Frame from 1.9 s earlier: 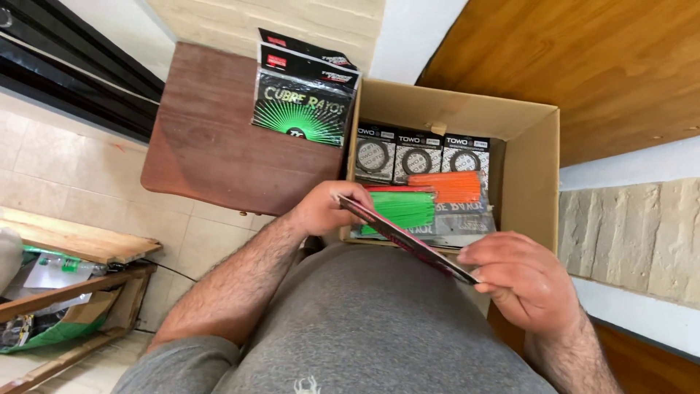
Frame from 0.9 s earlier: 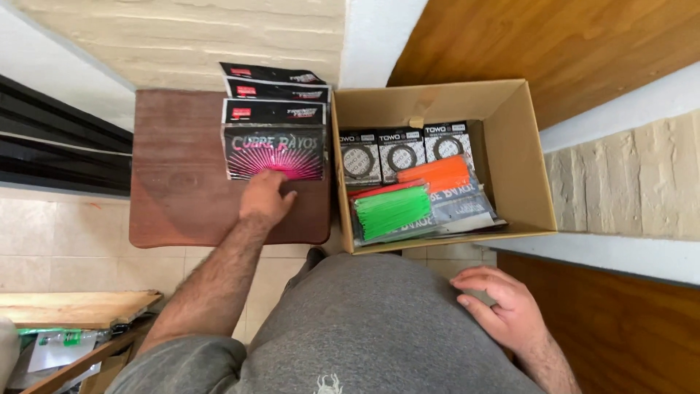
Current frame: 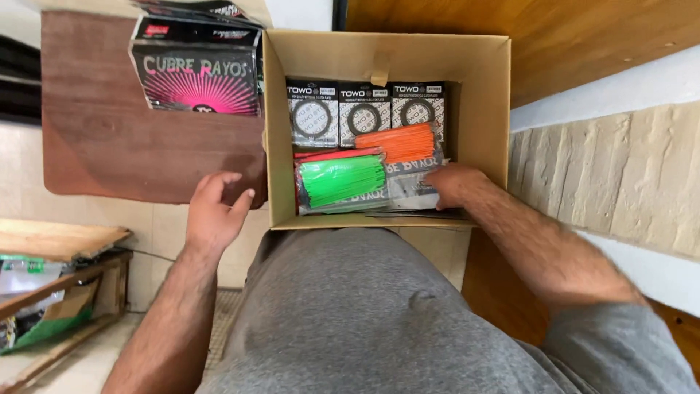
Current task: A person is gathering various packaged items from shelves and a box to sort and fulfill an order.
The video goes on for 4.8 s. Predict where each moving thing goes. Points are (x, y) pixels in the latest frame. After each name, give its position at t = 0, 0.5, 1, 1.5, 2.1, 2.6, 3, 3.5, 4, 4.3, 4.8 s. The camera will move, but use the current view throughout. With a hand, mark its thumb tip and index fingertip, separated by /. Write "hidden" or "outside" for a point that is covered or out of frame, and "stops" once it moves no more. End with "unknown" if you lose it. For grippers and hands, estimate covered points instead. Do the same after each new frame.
green spoke cover pack: (343, 183) (341, 183) (382, 174) (282, 273) (159, 102) (193, 87) (185, 87) (178, 68) stops
red spoke cover pack: (334, 155) (334, 155) (334, 155) (334, 155) (334, 155) (334, 155) (334, 155) (334, 178) (340, 177) (367, 158) (282, 212)
left hand: (249, 192)/(236, 176) (315, 229)/(307, 213) (320, 214)/(272, 166) (274, 241)/(276, 196) (131, 138)/(129, 132) (166, 117)/(137, 105) (221, 166)/(202, 132) (275, 229)/(269, 209) (285, 233)/(282, 215) (277, 204)/(271, 181) (240, 207)/(235, 184)
right hand: (439, 208)/(429, 189) (375, 203)/(376, 193) (400, 189)/(394, 182) (379, 333)/(377, 314) (309, 272)/(310, 249) (362, 250)/(364, 237) (398, 204)/(395, 193) (362, 180)/(347, 150) (353, 171)/(348, 153) (380, 142)/(369, 127) (325, 174)/(309, 172)

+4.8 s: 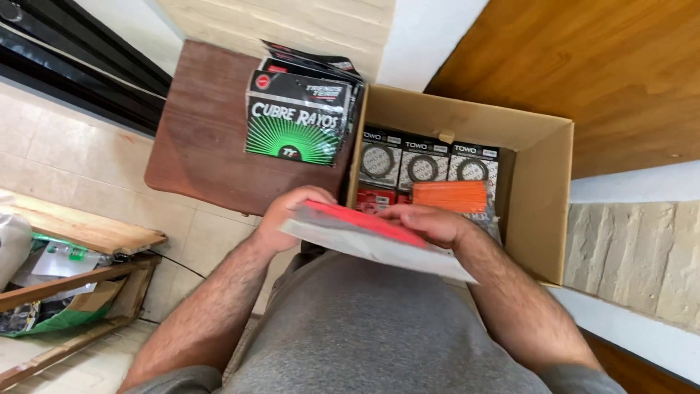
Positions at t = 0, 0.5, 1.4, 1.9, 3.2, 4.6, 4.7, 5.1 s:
red spoke cover pack: (372, 235) (283, 136) (296, 110) stops
orange spoke cover pack with white lettering: (454, 204) (454, 204) (454, 204) (440, 220) (380, 244) (280, 149) stops
orange spoke cover pack with clear lettering: hidden hidden hidden hidden (467, 219) (448, 229) (447, 228) (439, 231)
left hand: (330, 226)/(329, 204) (252, 159)/(249, 154) (298, 220)/(292, 195) (328, 288)/(326, 263) (345, 244)/(343, 228) (291, 218)/(285, 194) (294, 229)/(289, 207) (311, 262)/(309, 247)
right hand: (401, 211)/(381, 207) (447, 245)/(440, 235) (469, 247)/(468, 232) (450, 223)/(438, 185) (447, 211)/(411, 209) (462, 224)/(459, 206) (461, 227)/(457, 202) (452, 237)/(455, 211)

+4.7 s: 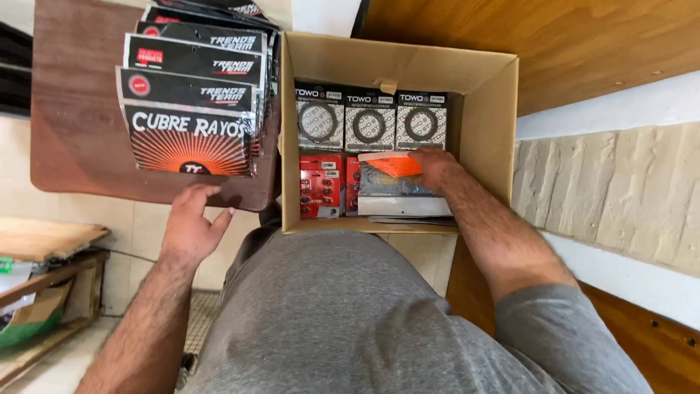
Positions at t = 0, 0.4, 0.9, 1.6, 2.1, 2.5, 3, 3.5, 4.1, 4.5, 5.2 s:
orange spoke cover pack with clear lettering: (401, 184) (394, 187) (401, 179) (361, 220) (84, 114) (43, 86) (64, 108) (78, 128) stops
yellow spoke cover pack: hidden hidden hidden hidden (330, 201) (330, 201) (330, 201) (402, 194) (406, 196) (408, 185) (43, 329)
left hand: (230, 213)/(218, 190) (251, 250)/(245, 234) (293, 238)/(289, 227) (300, 221)/(302, 214) (49, 155)/(50, 152) (48, 139)/(45, 137) (108, 158)/(107, 156) (113, 195)/(109, 204) (245, 239)/(241, 232) (311, 247)/(280, 194) (202, 245)/(204, 227)
right hand: (415, 181)/(409, 155) (408, 192)/(409, 164) (418, 170)/(418, 168) (365, 194)/(346, 199) (338, 162)/(308, 177) (359, 196)/(335, 195) (402, 202)/(404, 194) (417, 198)/(406, 173) (404, 189)/(402, 178) (386, 165)/(386, 172) (430, 172)/(353, 157)

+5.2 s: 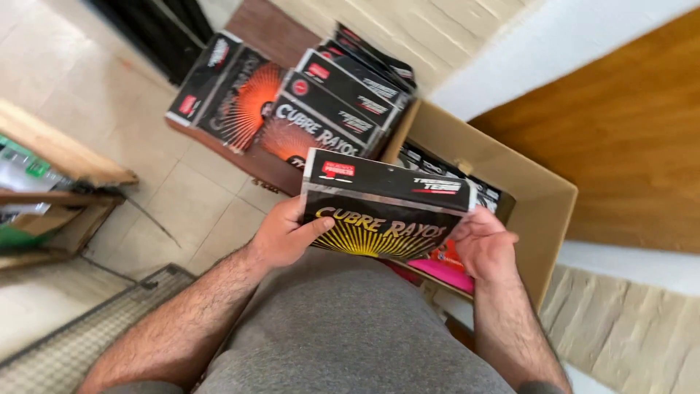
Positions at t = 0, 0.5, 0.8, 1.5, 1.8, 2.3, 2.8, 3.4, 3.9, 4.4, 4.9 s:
yellow spoke cover pack: (383, 213) (376, 243) (299, 338) outside outside outside outside outside outside outside outside
left hand: (331, 218)/(339, 205) (332, 278)/(337, 263) outside/(284, 384) outside outside outside outside outside outside outside outside
right hand: (524, 237)/(455, 203) (432, 178)/(424, 156) (352, 261)/(326, 244) outside/(319, 387) outside outside outside outside outside outside (294, 377)/(282, 366)

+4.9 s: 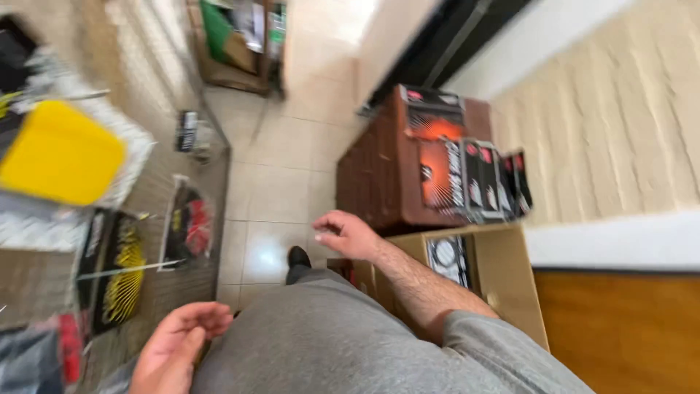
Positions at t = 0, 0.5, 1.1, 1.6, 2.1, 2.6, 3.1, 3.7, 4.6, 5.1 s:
neon lime spoke cover pack: (518, 182) (518, 182) (518, 179) (559, 146) (342, 162) (215, 268) (201, 271) (138, 287) (123, 262) (123, 262)
left hand: (200, 330)/(214, 308) (247, 270)/(257, 257) (294, 239)/(299, 230) (286, 233)/(293, 227) (269, 251)/(240, 216) (205, 311)/(202, 302) (180, 313)/(183, 306) (114, 335)/(110, 326) (220, 292)/(224, 275) (300, 224)/(305, 217)
right hand: (316, 239)/(314, 227) (478, 198)/(487, 190) (524, 198)/(526, 199) (574, 160)/(572, 165) (391, 171)/(387, 165) (211, 243)/(218, 236) (186, 241)/(190, 235) (112, 253)/(109, 245) (323, 201)/(320, 196) (463, 192)/(488, 186)

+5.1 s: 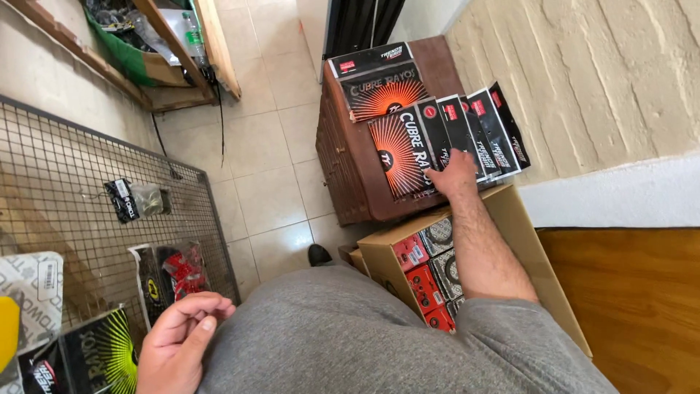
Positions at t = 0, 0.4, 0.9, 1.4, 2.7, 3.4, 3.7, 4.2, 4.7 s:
red spoke cover pack: (457, 131) (457, 131) (457, 131) (457, 131) (457, 131) (457, 131) (457, 131) (430, 149) (421, 138)
orange spoke cover pack with white lettering: (411, 149) (410, 147) (275, 235) (180, 363) outside (89, 386) stops
left hand: (211, 319)/(218, 306) (215, 308)/(223, 296) (201, 330)/(173, 305) outside outside (189, 380)/(189, 360) (211, 345)/(217, 326) (221, 325)/(227, 312) (193, 364)/(202, 349)
right hand: (425, 171)/(455, 151) (443, 154)/(448, 155) (306, 235)/(311, 230) (157, 348)/(164, 332) outside (300, 252)/(294, 232) (409, 164)/(412, 150) (446, 165)/(478, 157) (441, 148)/(447, 150)

